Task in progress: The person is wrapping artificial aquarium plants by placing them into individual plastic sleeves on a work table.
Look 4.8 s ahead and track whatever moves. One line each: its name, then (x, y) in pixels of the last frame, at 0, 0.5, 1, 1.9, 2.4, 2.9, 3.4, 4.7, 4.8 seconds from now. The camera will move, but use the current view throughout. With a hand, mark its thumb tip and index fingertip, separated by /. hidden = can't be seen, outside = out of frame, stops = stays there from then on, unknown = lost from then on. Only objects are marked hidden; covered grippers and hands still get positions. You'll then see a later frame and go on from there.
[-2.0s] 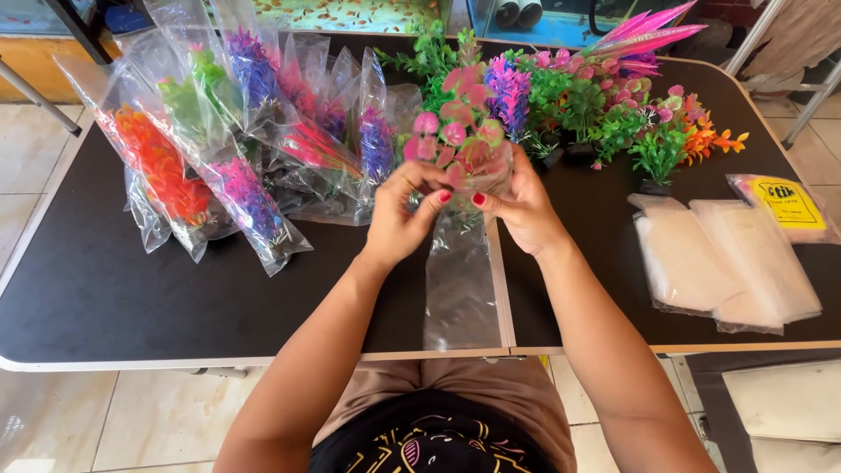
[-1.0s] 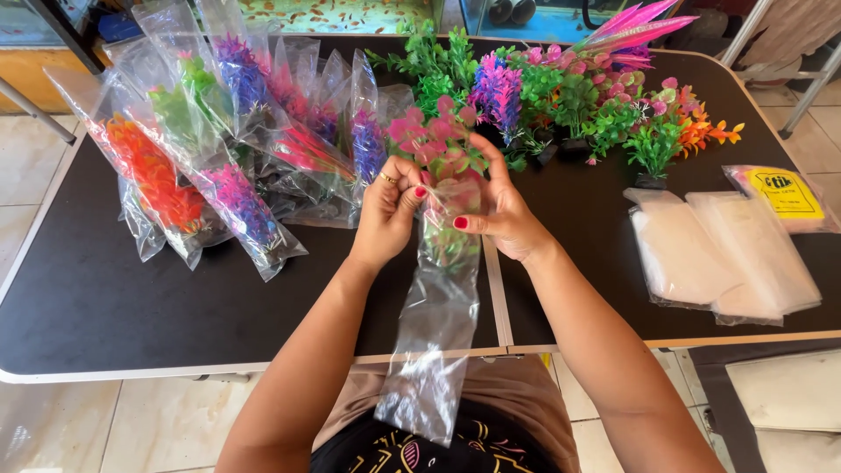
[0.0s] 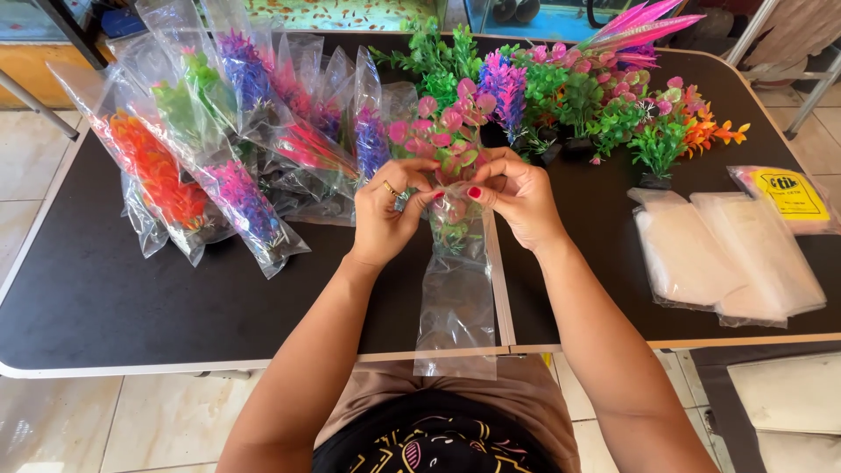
pink and green round-leaf artificial plant: (452, 168) (460, 189) (464, 169) (462, 179) (466, 163) (473, 177) (470, 181) (462, 214) (464, 217)
clear plastic sleeve: (457, 282) (458, 294) (457, 277) (445, 274) (443, 252) (437, 264) (421, 251) (431, 271) (434, 271)
left hand: (442, 188)/(430, 193) (447, 198)/(437, 202) (448, 195)/(446, 179) (434, 182)/(431, 188) (466, 216)/(470, 200) (474, 229)/(469, 203) (451, 223)/(444, 191) (458, 192)/(461, 176) (469, 198)/(471, 178)
right hand: (468, 190)/(475, 180) (478, 196)/(491, 196) (498, 179)/(502, 183) (502, 174)/(501, 163) (497, 171)/(497, 163) (509, 164)/(517, 151) (497, 184)/(513, 161) (473, 178)/(475, 151) (476, 174)/(478, 154)

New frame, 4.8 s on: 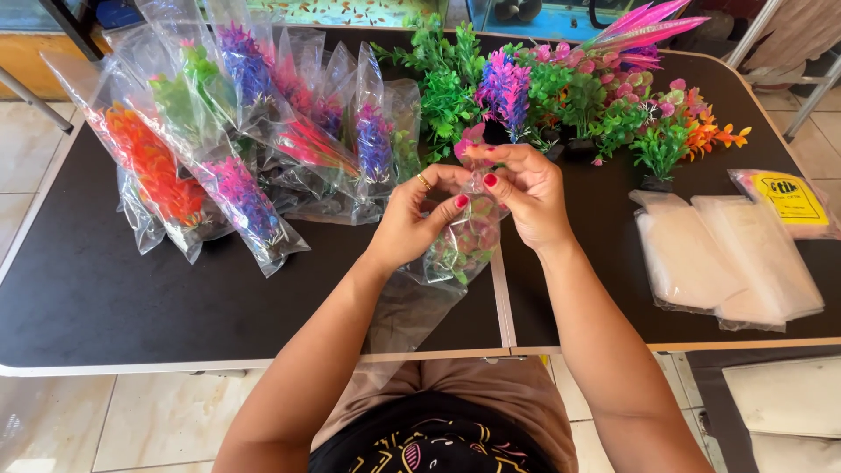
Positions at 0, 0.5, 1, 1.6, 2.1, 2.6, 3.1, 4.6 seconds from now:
pink and green round-leaf artificial plant: (468, 217) (439, 181) (440, 172) (430, 182) (444, 195) (436, 194) (437, 217) (469, 207)
clear plastic sleeve: (436, 271) (430, 249) (476, 237) (469, 246) (476, 253) (474, 253) (463, 274) (456, 255)
left hand: (473, 198)/(475, 177) (430, 164)/(418, 172) (407, 164)/(408, 158) (375, 148)/(375, 151) (405, 171)/(400, 161) (383, 148)/(374, 155) (377, 156)/(375, 157) (480, 255)/(478, 228)
right hand: (480, 173)/(483, 153) (479, 175)/(484, 154) (465, 217)/(455, 204) (475, 237)/(447, 219) (470, 218)/(449, 214) (458, 243)/(443, 213) (458, 216)/(437, 180) (495, 166)/(487, 178)

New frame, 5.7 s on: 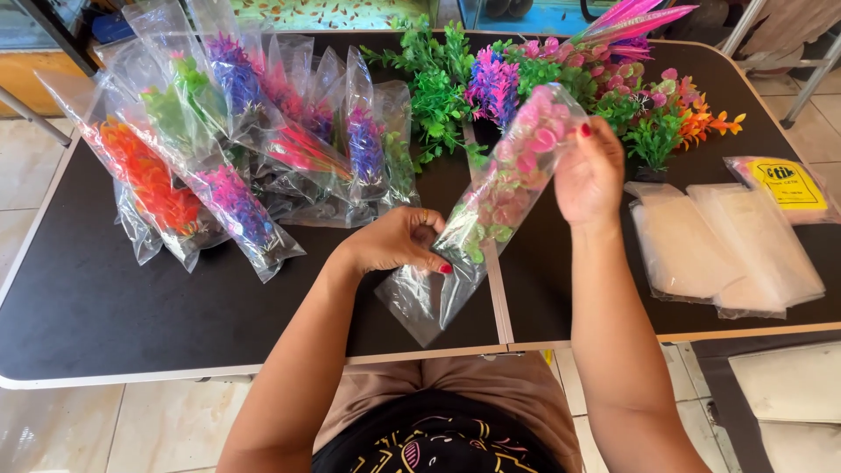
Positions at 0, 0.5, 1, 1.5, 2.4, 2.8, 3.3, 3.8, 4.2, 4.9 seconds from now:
pink and green round-leaf artificial plant: (509, 180) (498, 208) (501, 210) (494, 209) (488, 211) (496, 207) (502, 212) (492, 217) (496, 219) (486, 233)
clear plastic sleeve: (484, 215) (482, 229) (483, 231) (474, 234) (464, 235) (475, 230) (478, 233) (482, 225) (478, 232) (465, 247)
left hand: (447, 275)/(443, 247) (447, 279)/(457, 250) (454, 273)/(460, 256) (441, 279)/(449, 260) (442, 266)/(432, 257) (456, 263)/(455, 249) (444, 271)/(451, 256) (470, 282)/(475, 257) (453, 286)/(463, 264) (442, 288)/(446, 269)
right hand: (583, 124)/(580, 131) (591, 131)/(583, 136) (598, 128)/(594, 131) (593, 130)/(584, 134) (569, 128)/(538, 123) (570, 127)/(548, 113) (581, 123)/(560, 109) (579, 137)/(562, 104) (594, 130)/(572, 124) (541, 187)/(533, 183)

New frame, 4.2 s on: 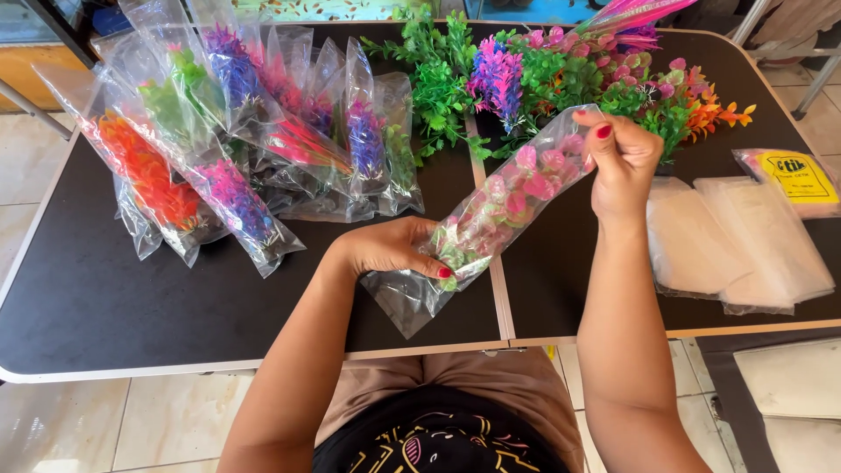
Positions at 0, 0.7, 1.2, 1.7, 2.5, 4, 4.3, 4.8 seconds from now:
pink and green round-leaf artificial plant: (499, 213) (489, 227) (477, 221) (477, 219) (481, 231) (463, 197) (457, 196) (451, 224)
clear plastic sleeve: (481, 226) (467, 241) (463, 230) (460, 232) (466, 239) (451, 209) (450, 205) (440, 230)
left hand: (455, 281)/(465, 258) (444, 283)/(448, 264) (430, 272)/(429, 256) (436, 267)/(438, 243) (439, 264)/(444, 240) (452, 229)/(449, 206) (452, 217)/(443, 201) (453, 245)/(450, 226)
right hand: (601, 122)/(578, 115) (545, 180)/(537, 177) (554, 159)/(551, 171) (540, 197)/(527, 155) (521, 198)/(538, 184) (528, 165)/(526, 176) (553, 143)/(550, 150) (517, 183)/(519, 177)

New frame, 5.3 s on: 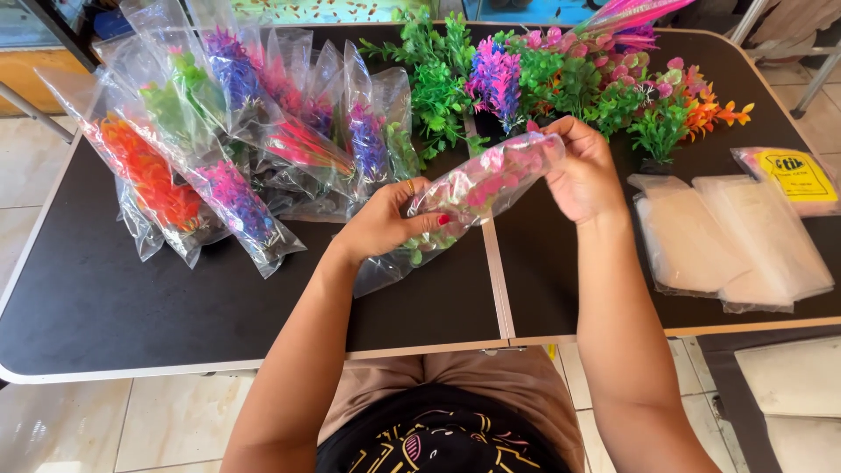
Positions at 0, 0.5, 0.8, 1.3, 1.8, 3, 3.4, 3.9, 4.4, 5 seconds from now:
pink and green round-leaf artificial plant: (467, 197) (447, 211) (445, 213) (456, 188) (475, 188) (486, 199) (485, 214) (475, 213) (458, 216) (446, 222)
clear plastic sleeve: (455, 208) (439, 217) (435, 222) (450, 199) (476, 201) (494, 212) (488, 223) (481, 220) (468, 226) (450, 229)
left hand: (452, 223)/(445, 211) (484, 125)/(526, 105) (513, 152)/(518, 151) (490, 87)/(493, 96) (399, 101)/(399, 115) (401, 171)/(380, 206) (415, 179)/(409, 160) (389, 154)/(386, 150) (400, 157)/(397, 186) (391, 149)/(377, 153)
right hand: (543, 135)/(545, 136) (508, 158)/(515, 159) (506, 151)/(507, 150) (523, 136)/(463, 134) (485, 194)/(468, 200) (508, 204)/(483, 182) (509, 228)/(482, 207) (495, 230)/(475, 212) (476, 213)/(454, 201) (454, 231)/(435, 219)

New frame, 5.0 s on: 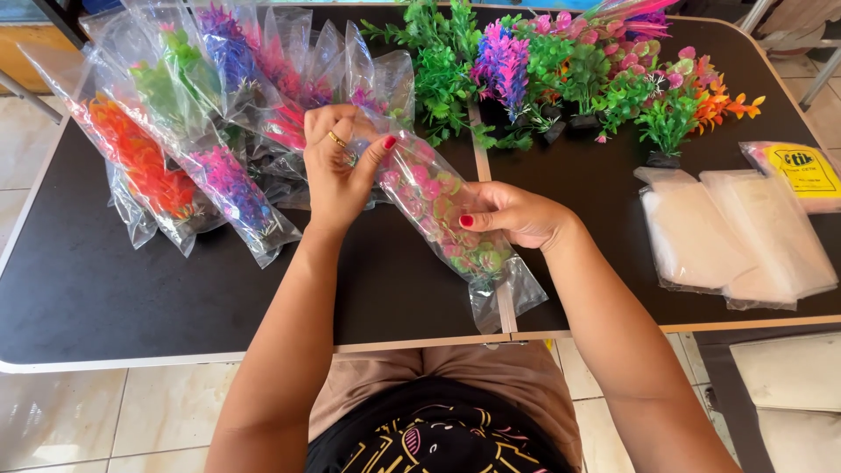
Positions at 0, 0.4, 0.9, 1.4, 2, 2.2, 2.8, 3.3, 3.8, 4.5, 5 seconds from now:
pink and green round-leaf artificial plant: (448, 213) (443, 210) (458, 242) (473, 265) (467, 242) (477, 192) (505, 174) (483, 190) (464, 187) (456, 195) (459, 198)
clear plastic sleeve: (452, 221) (447, 218) (455, 235) (466, 253) (459, 216) (479, 155) (530, 143) (508, 168) (490, 171) (480, 180) (484, 186)
left hand: (393, 136)/(378, 140) (375, 131)/(370, 138) (406, 166)/(382, 167) (431, 169)/(424, 180) (348, 119)/(346, 106) (412, 167)/(415, 132) (464, 235)/(463, 212) (447, 254)/(445, 222) (423, 244)/(423, 216) (413, 247)/(416, 219) (408, 247)/(410, 223)
right hand: (456, 223)/(437, 209) (460, 222)/(443, 209) (462, 217)/(444, 205) (460, 205)/(445, 205) (464, 188)/(460, 184) (494, 148)/(498, 140) (587, 129)/(576, 82) (598, 100)/(595, 94) (608, 100)/(608, 95) (588, 111)/(592, 105) (608, 102)/(601, 112)

